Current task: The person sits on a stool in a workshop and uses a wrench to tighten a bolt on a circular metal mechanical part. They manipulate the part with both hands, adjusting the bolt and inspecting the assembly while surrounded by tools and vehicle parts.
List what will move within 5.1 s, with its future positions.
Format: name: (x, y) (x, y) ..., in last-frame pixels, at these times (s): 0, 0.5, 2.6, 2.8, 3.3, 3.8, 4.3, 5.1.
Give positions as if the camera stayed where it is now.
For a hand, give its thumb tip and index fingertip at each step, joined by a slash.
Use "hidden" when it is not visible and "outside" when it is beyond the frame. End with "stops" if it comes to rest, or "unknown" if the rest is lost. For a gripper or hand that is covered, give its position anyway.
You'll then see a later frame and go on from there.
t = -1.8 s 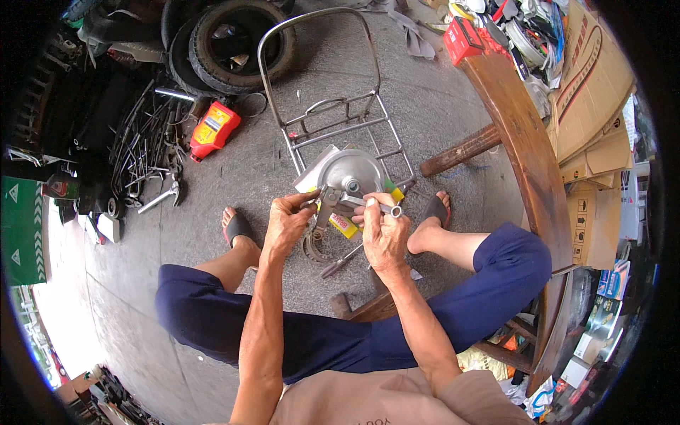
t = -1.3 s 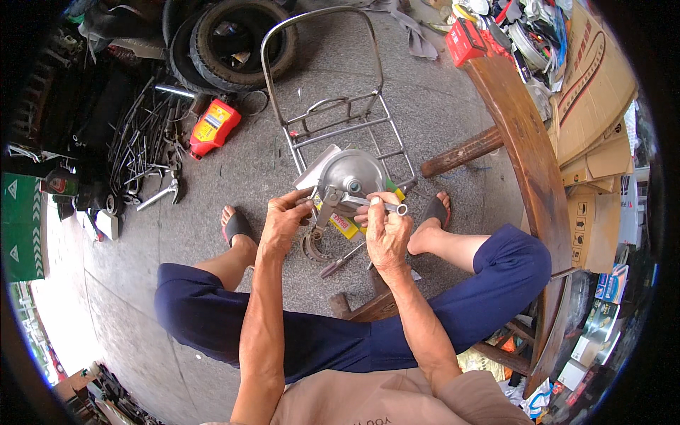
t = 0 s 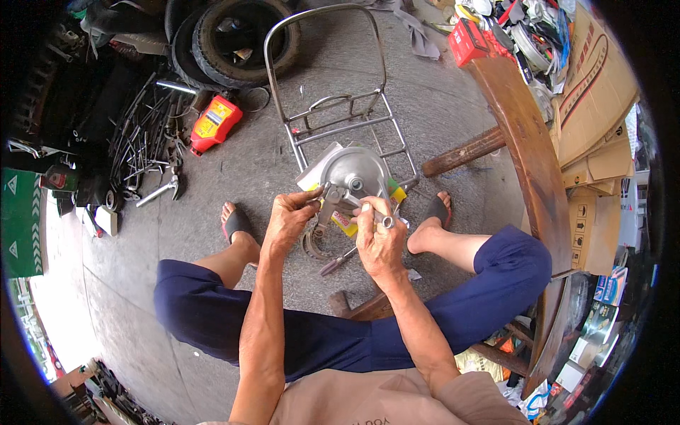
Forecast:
small dark wrench: (314, 198) (315, 197) (320, 195) (317, 195) (305, 180) (313, 188) (322, 195) (317, 194)
left hand: (317, 207)/(322, 190) (314, 205)/(317, 192) (318, 207)/(321, 192) (315, 204)/(321, 189) (301, 194)/(305, 179) (318, 199)/(323, 188) (317, 208)/(323, 191) (309, 202)/(316, 186)
right hand: (363, 206)/(363, 204) (370, 201)/(366, 199) (375, 201)/(367, 199) (377, 195)/(368, 195) (378, 196)/(370, 195) (376, 197)/(369, 196) (371, 202)/(366, 201) (377, 197)/(370, 197)

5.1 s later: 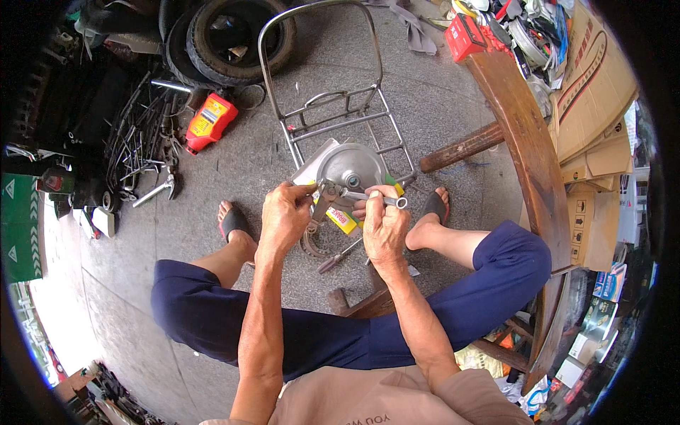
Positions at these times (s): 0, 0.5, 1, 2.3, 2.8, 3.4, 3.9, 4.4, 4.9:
silver combination wrench: (372, 198) (359, 218) (357, 216) (370, 192) (369, 196) (370, 202) (372, 194) stops
left hand: (304, 200)/(312, 184) (315, 196)/(320, 188) (313, 198)/(317, 187) (312, 201)/(314, 188) (314, 197)/(314, 193) (321, 206)/(329, 191) (327, 194)/(320, 180) (321, 188)/(319, 184) (324, 171)/(321, 171)
right hand: (373, 194)/(366, 193) (354, 218)/(354, 210) (350, 218)/(350, 206) (371, 185)/(361, 189) (368, 190)/(360, 191) (373, 196)/(367, 199) (359, 188)/(361, 199) (352, 192)/(355, 203) (323, 215)/(350, 196)

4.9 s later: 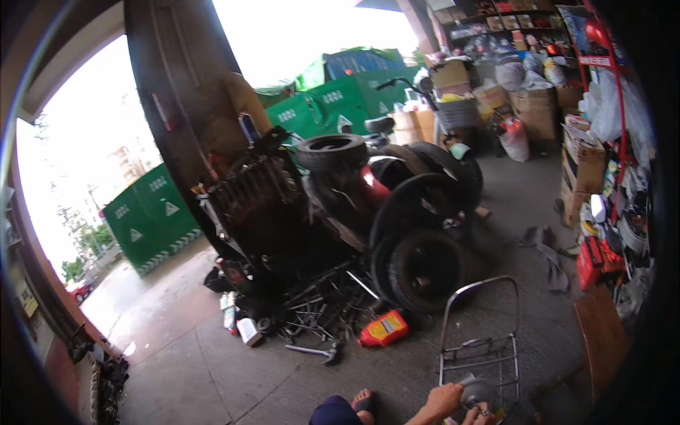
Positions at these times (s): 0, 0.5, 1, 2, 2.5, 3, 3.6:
silver combination wrench: (479, 412) (475, 417) (486, 409) outside outside outside outside
left hand: (457, 394)/(455, 393) (456, 404)/(453, 402) (451, 407)/(452, 402) stops
right hand: (444, 421)/(468, 412) (448, 420)/(464, 418) (490, 400)/(479, 409) outside outside outside outside/(456, 419)

